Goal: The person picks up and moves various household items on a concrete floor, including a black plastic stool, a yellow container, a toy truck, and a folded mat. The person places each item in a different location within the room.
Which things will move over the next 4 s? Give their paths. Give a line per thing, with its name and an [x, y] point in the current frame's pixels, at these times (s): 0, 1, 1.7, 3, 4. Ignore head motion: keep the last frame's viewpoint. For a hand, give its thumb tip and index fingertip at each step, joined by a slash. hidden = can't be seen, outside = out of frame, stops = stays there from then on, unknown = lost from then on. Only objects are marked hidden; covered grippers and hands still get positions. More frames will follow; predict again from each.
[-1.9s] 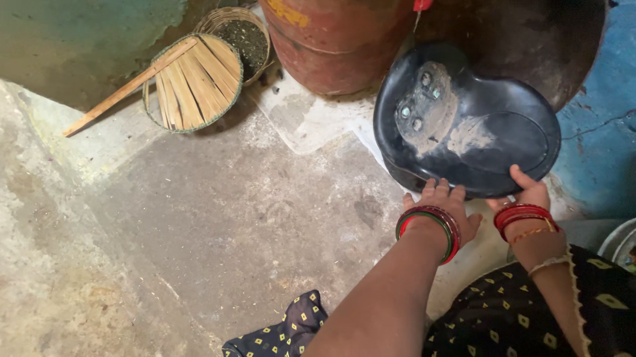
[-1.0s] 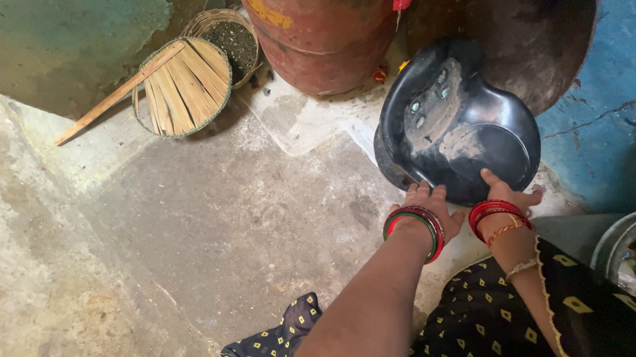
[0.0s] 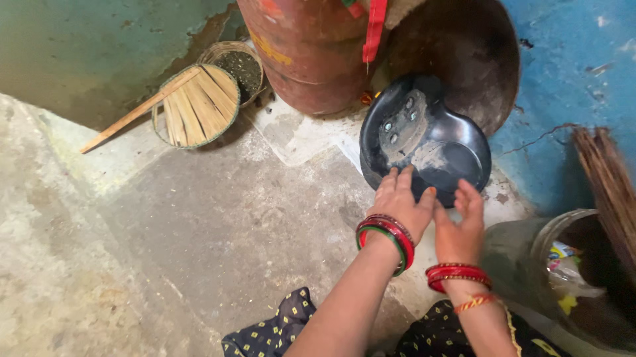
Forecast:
left hand: [432, 191]/[406, 165] [550, 277]/[477, 218] unknown
right hand: [434, 202]/[461, 184] [550, 286]/[569, 233] outside/[484, 342] unknown

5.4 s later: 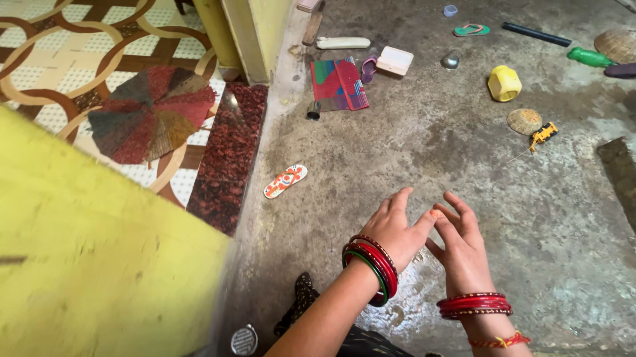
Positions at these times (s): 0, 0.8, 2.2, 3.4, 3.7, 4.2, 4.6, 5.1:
yellow plastic jar: [504, 83] [504, 83] [504, 83] [504, 83] [504, 83] [504, 83] [477, 109] [476, 113]
left hand: [435, 212]/[405, 184] [399, 79]/[382, 70] [437, 5]/[426, 6] [465, 15]/[453, 20] [459, 37]/[449, 42] [455, 78]/[446, 81] [453, 92]/[446, 95] [462, 97]/[454, 100]
right hand: [441, 214]/[448, 194] [409, 82]/[423, 74] [446, 16]/[464, 15] [473, 35]/[494, 30] [469, 52]/[491, 48] [456, 91]/[480, 86] [457, 110]/[481, 103] [467, 108]/[487, 108]

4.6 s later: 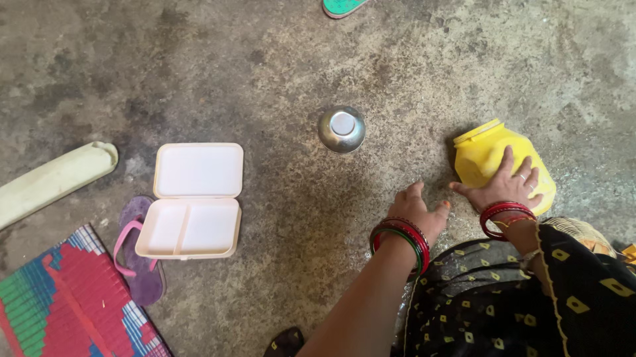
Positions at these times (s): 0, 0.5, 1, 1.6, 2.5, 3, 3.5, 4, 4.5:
yellow plastic jar: [502, 167] [496, 169] [490, 165] [476, 169] [587, 337] outside outside outside outside
left hand: [446, 205]/[416, 182] [471, 201]/[441, 179] [471, 206]/[443, 186] [471, 211]/[440, 188] outside/[518, 232] outside outside outside unknown
right hand: [450, 189]/[512, 148] [476, 177]/[531, 161] [476, 191]/[538, 152] [465, 203]/[530, 160] outside outside outside outside outside

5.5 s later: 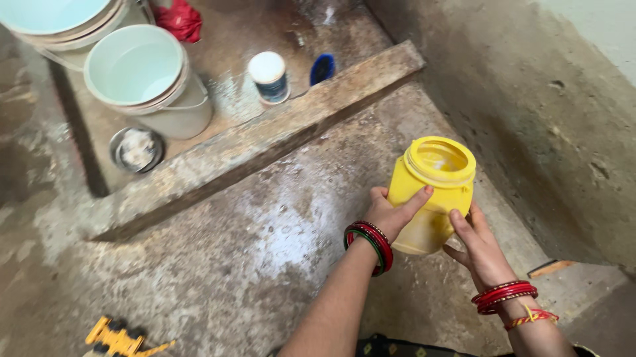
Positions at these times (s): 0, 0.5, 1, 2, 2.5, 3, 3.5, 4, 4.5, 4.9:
yellow plastic jar: [429, 195] [446, 169] [450, 153] [445, 150] [445, 150] [445, 150] [445, 150] [445, 150] hidden hidden
left hand: [429, 193]/[391, 194] [457, 145]/[412, 150] [459, 151]/[424, 145] [446, 150]/[427, 149] [438, 155]/[409, 145] [369, 206]/[340, 197] [249, 263]/[232, 256] outside outside outside
right hand: [457, 213]/[460, 196] [480, 161]/[475, 173] [481, 147]/[478, 152] [466, 153]/[485, 157] [447, 152]/[462, 148] [379, 195]/[386, 180] [263, 242]/[275, 218] [153, 326]/[169, 290] outside/[93, 349] outside

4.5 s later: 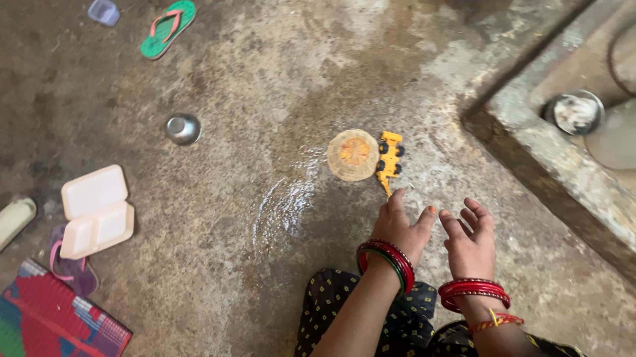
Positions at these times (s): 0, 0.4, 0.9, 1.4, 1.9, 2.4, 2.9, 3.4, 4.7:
yellow toy truck: [390, 156] [390, 156] [390, 156] [390, 156] [393, 150] [394, 153] [396, 156] [393, 140] [435, 94]
left hand: [432, 211]/[398, 191] [367, 179]/[339, 168] [326, 152]/[302, 151] [336, 149]/[318, 152] [351, 159]/[341, 160] [356, 159]/[348, 162] [359, 157]/[352, 162] [364, 156]/[355, 159] [438, 126]/[395, 96]
right hand: [445, 213]/[469, 201] [388, 179]/[411, 165] [354, 149]/[374, 132] [379, 154]/[404, 152] [374, 162]/[400, 156] [388, 161]/[407, 161] [386, 167]/[395, 172] [384, 148]/[401, 150] [465, 93]/[431, 91]

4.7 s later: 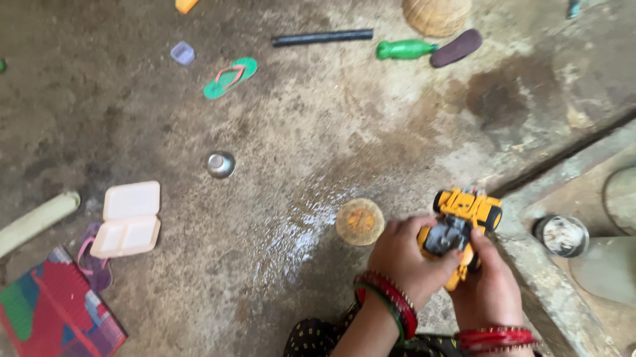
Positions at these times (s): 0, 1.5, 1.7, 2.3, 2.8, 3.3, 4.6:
yellow toy truck: [459, 228] outside outside hidden hidden hidden hidden
left hand: [458, 255]/[430, 220] outside outside outside unknown
right hand: [479, 231]/[455, 217] outside outside unknown

